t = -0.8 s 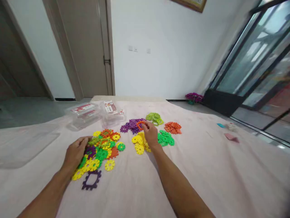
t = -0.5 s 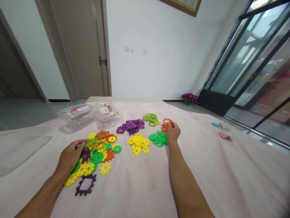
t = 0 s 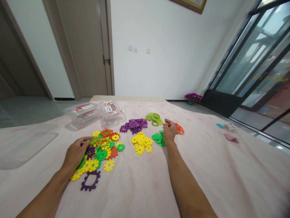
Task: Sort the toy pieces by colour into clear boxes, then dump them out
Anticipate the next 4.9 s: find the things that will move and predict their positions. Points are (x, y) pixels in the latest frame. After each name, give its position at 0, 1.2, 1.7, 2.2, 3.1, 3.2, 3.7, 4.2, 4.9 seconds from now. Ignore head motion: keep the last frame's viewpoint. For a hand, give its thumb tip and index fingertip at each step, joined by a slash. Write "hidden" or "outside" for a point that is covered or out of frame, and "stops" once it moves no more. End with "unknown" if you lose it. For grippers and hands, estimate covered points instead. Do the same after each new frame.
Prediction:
solid orange toothed piece: (113, 153) (114, 150) (164, 121) (186, 131) stops
green snowflake disc: (121, 147) (121, 147) (121, 147) (121, 147) (120, 146) (120, 146) (150, 130) hidden hidden

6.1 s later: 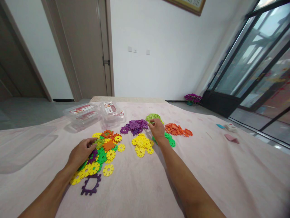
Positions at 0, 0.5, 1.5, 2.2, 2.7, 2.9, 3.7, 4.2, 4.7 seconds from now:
lime green gear piece: (99, 143) (100, 145) (121, 131) hidden hidden hidden hidden hidden hidden
solid purple toothed piece: (92, 156) (92, 156) (92, 156) (92, 156) (89, 155) (91, 152) (121, 131) hidden hidden
left hand: (96, 144)/(96, 140) (98, 144)/(96, 144) (100, 140)/(99, 141) (95, 149)/(95, 148) (94, 154)/(94, 151) (96, 147)/(96, 146) (93, 139)/(94, 138) (94, 144)/(97, 141) (94, 145)/(97, 142)
right hand: (149, 124)/(150, 122) (145, 124)/(143, 122) (127, 132)/(126, 134) (148, 122)/(148, 121) (121, 140)/(116, 141) (116, 145)/(112, 145) (128, 131)/(127, 134) (127, 135)/(124, 135) (121, 149)/(122, 145)

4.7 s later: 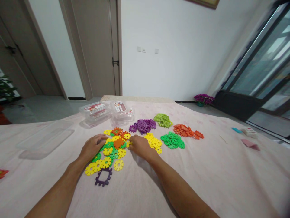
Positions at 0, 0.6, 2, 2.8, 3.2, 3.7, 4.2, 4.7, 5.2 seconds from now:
yellow snowflake disc: (129, 144) (150, 135) hidden hidden hidden hidden hidden hidden hidden
yellow snowflake disc: (127, 136) (127, 136) (137, 134) hidden hidden hidden hidden hidden hidden
orange gear piece: (125, 135) (125, 135) (125, 135) (126, 138) (126, 139) (144, 124) hidden hidden hidden
right hand: (130, 146)/(131, 143) (153, 131)/(151, 133) (139, 132)/(135, 131) (128, 143)/(128, 143) (128, 141)/(129, 142) (148, 125)/(146, 126) unknown

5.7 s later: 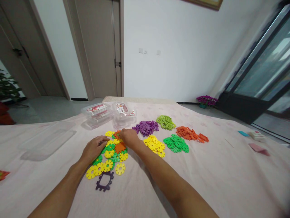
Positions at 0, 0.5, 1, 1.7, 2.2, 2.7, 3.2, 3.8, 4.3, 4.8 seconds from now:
orange gear piece: (118, 134) (119, 135) (142, 126) hidden hidden hidden hidden hidden hidden hidden
purple square frame piece: (105, 180) (105, 180) (105, 180) (105, 180) (102, 183) (103, 177) (144, 129) hidden hidden hidden
right hand: (121, 136)/(122, 137) (121, 138)/(120, 134) (145, 126)/(143, 125) (165, 131)/(163, 127) (98, 202)/(105, 184) (106, 180)/(106, 180) (144, 129)/(144, 129) (125, 145)/(124, 143) (120, 151)/(121, 142) (122, 152)/(124, 141)

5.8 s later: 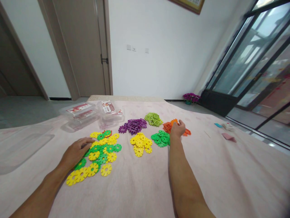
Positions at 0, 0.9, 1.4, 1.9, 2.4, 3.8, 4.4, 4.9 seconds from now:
orange gear piece: (108, 134) (106, 134) (105, 134) (104, 139) (137, 121) hidden hidden hidden
green snowflake disc: (117, 148) (117, 148) (117, 148) (117, 148) (117, 148) (119, 147) (157, 130) hidden
right hand: (175, 122)/(177, 120) (102, 144)/(103, 139) (108, 134)/(110, 132) (104, 139)/(105, 137) (139, 121)/(139, 119) (117, 151)/(117, 146) (159, 128)/(156, 129) (133, 133)/(130, 132)

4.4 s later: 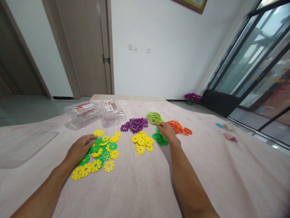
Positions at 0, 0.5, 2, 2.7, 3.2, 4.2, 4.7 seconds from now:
green snowflake disc: (113, 146) (113, 146) (113, 146) (116, 146) (152, 131) hidden hidden
heap of yellow and green discs: (97, 155) (97, 155) (97, 155) (97, 155) (97, 155) (103, 156) (106, 155)
left hand: (95, 141)/(97, 138) (94, 141)/(97, 138) (94, 141)/(97, 139) (94, 141)/(97, 138) (95, 140)/(95, 135) (94, 178)/(96, 149) (100, 141)/(94, 133)
right hand: (160, 127)/(158, 128) (135, 131)/(132, 130) (124, 144)/(119, 142) (120, 148)/(115, 145) (154, 128)/(150, 129) (127, 150)/(123, 145) (120, 145)/(116, 137)

